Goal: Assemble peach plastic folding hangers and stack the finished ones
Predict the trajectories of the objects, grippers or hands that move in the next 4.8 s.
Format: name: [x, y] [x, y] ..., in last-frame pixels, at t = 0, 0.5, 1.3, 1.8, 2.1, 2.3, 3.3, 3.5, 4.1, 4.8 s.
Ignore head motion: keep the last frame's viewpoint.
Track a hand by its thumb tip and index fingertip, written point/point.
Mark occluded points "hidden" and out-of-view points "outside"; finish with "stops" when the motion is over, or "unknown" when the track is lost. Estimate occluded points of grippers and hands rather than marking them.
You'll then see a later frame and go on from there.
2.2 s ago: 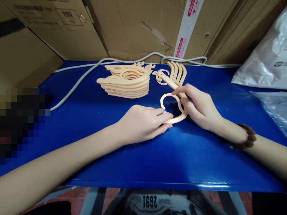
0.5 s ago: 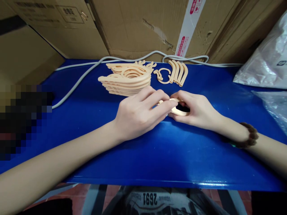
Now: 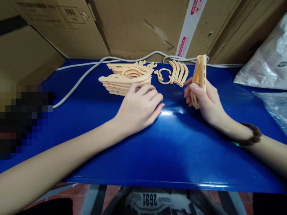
peach folding hanger body: [199, 81] [203, 78] [174, 106] [172, 108] [173, 109] [172, 108] [172, 109] [172, 110] [172, 110] [174, 106]
peach hooked hanger end piece: hidden hidden hidden hidden hidden hidden hidden hidden [170, 102] [154, 125]
peach hooked hanger end piece: hidden hidden hidden hidden hidden hidden hidden hidden [144, 104] [159, 111]
left hand: [163, 103]/[160, 100] [165, 109]/[163, 102] [173, 112]/[168, 101] [162, 63]/[156, 52] [155, 52]/[143, 55] [156, 62]/[148, 59] [157, 69]/[151, 66] [156, 68]/[150, 65] [157, 87]/[151, 75] [162, 114]/[157, 114]
right hand: [190, 85]/[186, 87] [201, 76]/[188, 82] [170, 112]/[172, 97] [169, 117]/[169, 102] [171, 116]/[170, 103] [171, 116]/[170, 102] [172, 116]/[169, 104] [172, 116]/[170, 104] [170, 116]/[170, 104] [169, 111]/[171, 100]

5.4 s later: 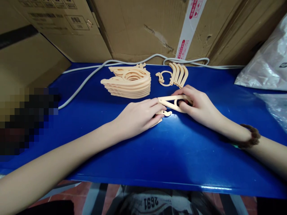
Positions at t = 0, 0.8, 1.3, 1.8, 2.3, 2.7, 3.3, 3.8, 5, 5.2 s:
peach folding hanger body: [175, 103] [184, 97] [192, 107] [187, 109] [192, 106] [187, 105] [181, 104] [172, 109] [172, 105] [173, 107]
peach hooked hanger end piece: hidden hidden hidden hidden [167, 157] [160, 136] [158, 121] [159, 120] [156, 119] [153, 113]
left hand: [162, 116]/[165, 112] [163, 112]/[167, 107] [171, 127]/[164, 108] [169, 125]/[165, 116] [175, 156]/[192, 155] [165, 130]/[176, 133] [165, 120]/[162, 116] [165, 119]/[161, 117] [166, 123]/[156, 118] [166, 119]/[156, 110]
right hand: [180, 103]/[172, 99] [183, 91]/[180, 87] [184, 87]/[183, 86] [181, 92]/[179, 87] [182, 86]/[183, 85] [180, 89]/[179, 87] [178, 97]/[174, 91] [168, 118]/[169, 106] [170, 118]/[171, 117] [171, 116]/[172, 115]

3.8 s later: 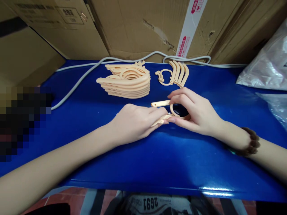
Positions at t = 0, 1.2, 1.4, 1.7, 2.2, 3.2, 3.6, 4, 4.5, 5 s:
peach folding hanger body: [173, 110] [173, 106] [174, 108] [176, 104] [183, 98] [184, 99] [182, 99] stops
peach hooked hanger end piece: [159, 122] [156, 121] [153, 114] [153, 114] [156, 112] [157, 108] [156, 107] [156, 109] [158, 111] [156, 109]
left hand: [165, 121]/[161, 118] [167, 124]/[156, 119] [167, 121]/[156, 111] [166, 119]/[155, 112] [160, 114]/[160, 111] [162, 111]/[161, 106] [162, 109]/[158, 106] [162, 111]/[157, 110] [160, 115]/[154, 112] [162, 115]/[153, 109]
right hand: [169, 119]/[170, 106] [171, 119]/[171, 119] [172, 117]/[173, 116] [169, 116]/[169, 113] [171, 114]/[169, 110] [171, 113]/[165, 107] [171, 114]/[164, 107] [170, 116]/[164, 109] [170, 116]/[166, 111] [171, 115]/[165, 107]

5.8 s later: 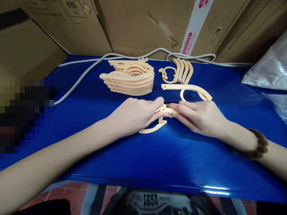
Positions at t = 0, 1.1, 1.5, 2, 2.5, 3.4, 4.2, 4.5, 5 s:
right hand: [175, 114]/[168, 107] [173, 116]/[168, 110] [173, 116]/[169, 111] [173, 116]/[170, 112] [173, 117]/[169, 111] [173, 117]/[170, 111] [173, 118]/[169, 110] [172, 117]/[170, 111] [172, 116]/[173, 113]

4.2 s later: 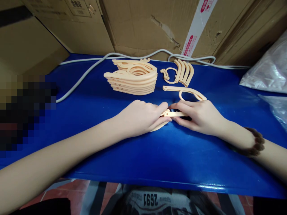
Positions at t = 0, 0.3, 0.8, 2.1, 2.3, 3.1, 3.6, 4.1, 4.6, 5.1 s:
peach folding hanger body: [184, 100] [189, 97] [188, 98] [187, 100] [186, 100] [183, 104] [196, 123] [197, 122] [192, 119] [189, 117]
peach hooked hanger end piece: [164, 113] [165, 111] [164, 110] [169, 111] [168, 111] [159, 121] [138, 133] [151, 112] [172, 114] [171, 113]
left hand: [169, 118]/[158, 113] [168, 116]/[159, 112] [169, 116]/[157, 111] [171, 115]/[155, 112] [169, 114]/[154, 113] [169, 126]/[154, 119] [171, 165]/[152, 151] [177, 138]/[180, 140] [174, 120]/[179, 115] [169, 122]/[171, 118]
right hand: [174, 117]/[171, 110] [174, 117]/[172, 111] [174, 115]/[174, 112] [177, 117]/[176, 115] [176, 117]/[178, 115] [174, 122]/[176, 117] [180, 114]/[185, 115] [182, 109]/[189, 116] [182, 110]/[186, 114] [179, 109]/[179, 109]

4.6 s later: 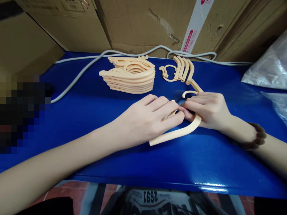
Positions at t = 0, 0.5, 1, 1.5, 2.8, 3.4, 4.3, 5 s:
peach folding hanger body: [192, 118] [189, 116] [189, 115] [188, 114] [188, 112] [188, 107] [188, 110] [186, 108]
peach hooked hanger end piece: [170, 113] [170, 112] [172, 112] [172, 110] [172, 110] [171, 107] [170, 103] [167, 100]
left hand: [172, 119]/[178, 114] [168, 121]/[170, 118] [171, 135]/[170, 120] [171, 137]/[172, 118] [169, 129]/[168, 120] [162, 120]/[178, 108] [172, 125]/[168, 120] [166, 119]/[173, 114]
right hand: [181, 109]/[185, 113] [178, 108]/[178, 108] [178, 106]/[178, 104] [179, 105]/[177, 103] [179, 103]/[180, 103] [180, 99]/[180, 95] [182, 97]/[181, 96] [183, 98]/[175, 98]

